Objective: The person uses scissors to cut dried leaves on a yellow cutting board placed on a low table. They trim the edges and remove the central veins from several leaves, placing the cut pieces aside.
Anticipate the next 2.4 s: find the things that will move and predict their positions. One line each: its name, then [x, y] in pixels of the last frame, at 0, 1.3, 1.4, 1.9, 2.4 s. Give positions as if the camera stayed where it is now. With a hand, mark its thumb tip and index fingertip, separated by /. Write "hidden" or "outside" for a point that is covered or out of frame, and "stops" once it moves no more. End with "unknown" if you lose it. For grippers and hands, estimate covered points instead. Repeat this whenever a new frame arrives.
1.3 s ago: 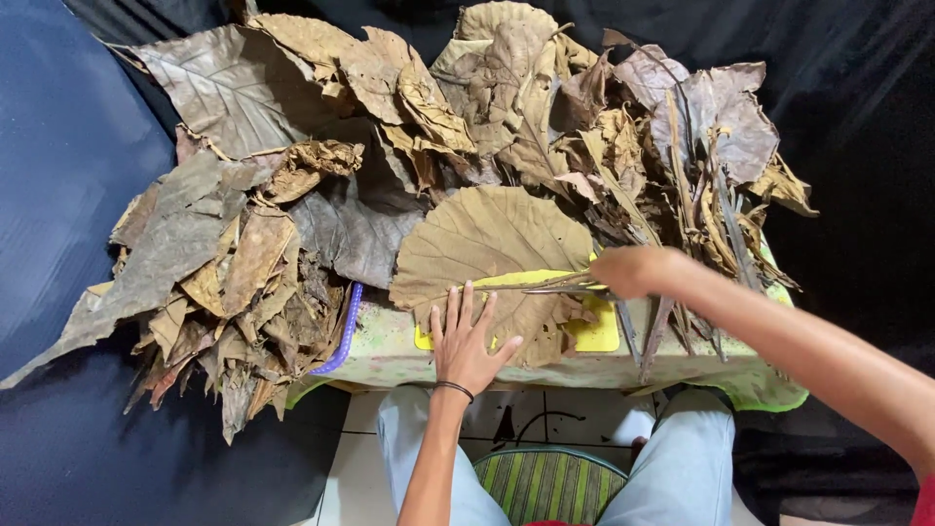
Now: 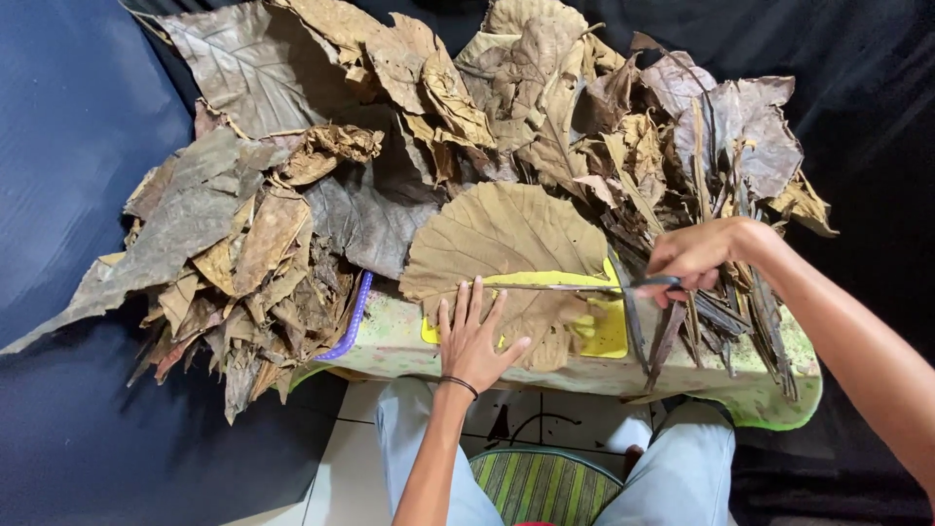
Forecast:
dark-handled scissors: [628, 285] [583, 297] [580, 298] [570, 296] [569, 297]
left hand: [528, 343]/[505, 294] [527, 344]/[501, 293] [527, 343]/[500, 294] [529, 348]/[486, 294] [530, 349]/[487, 295]
right hand: [641, 297]/[670, 307] [595, 296]/[614, 300] [595, 298]/[612, 305] [587, 304]/[616, 309] [588, 309]/[615, 315]

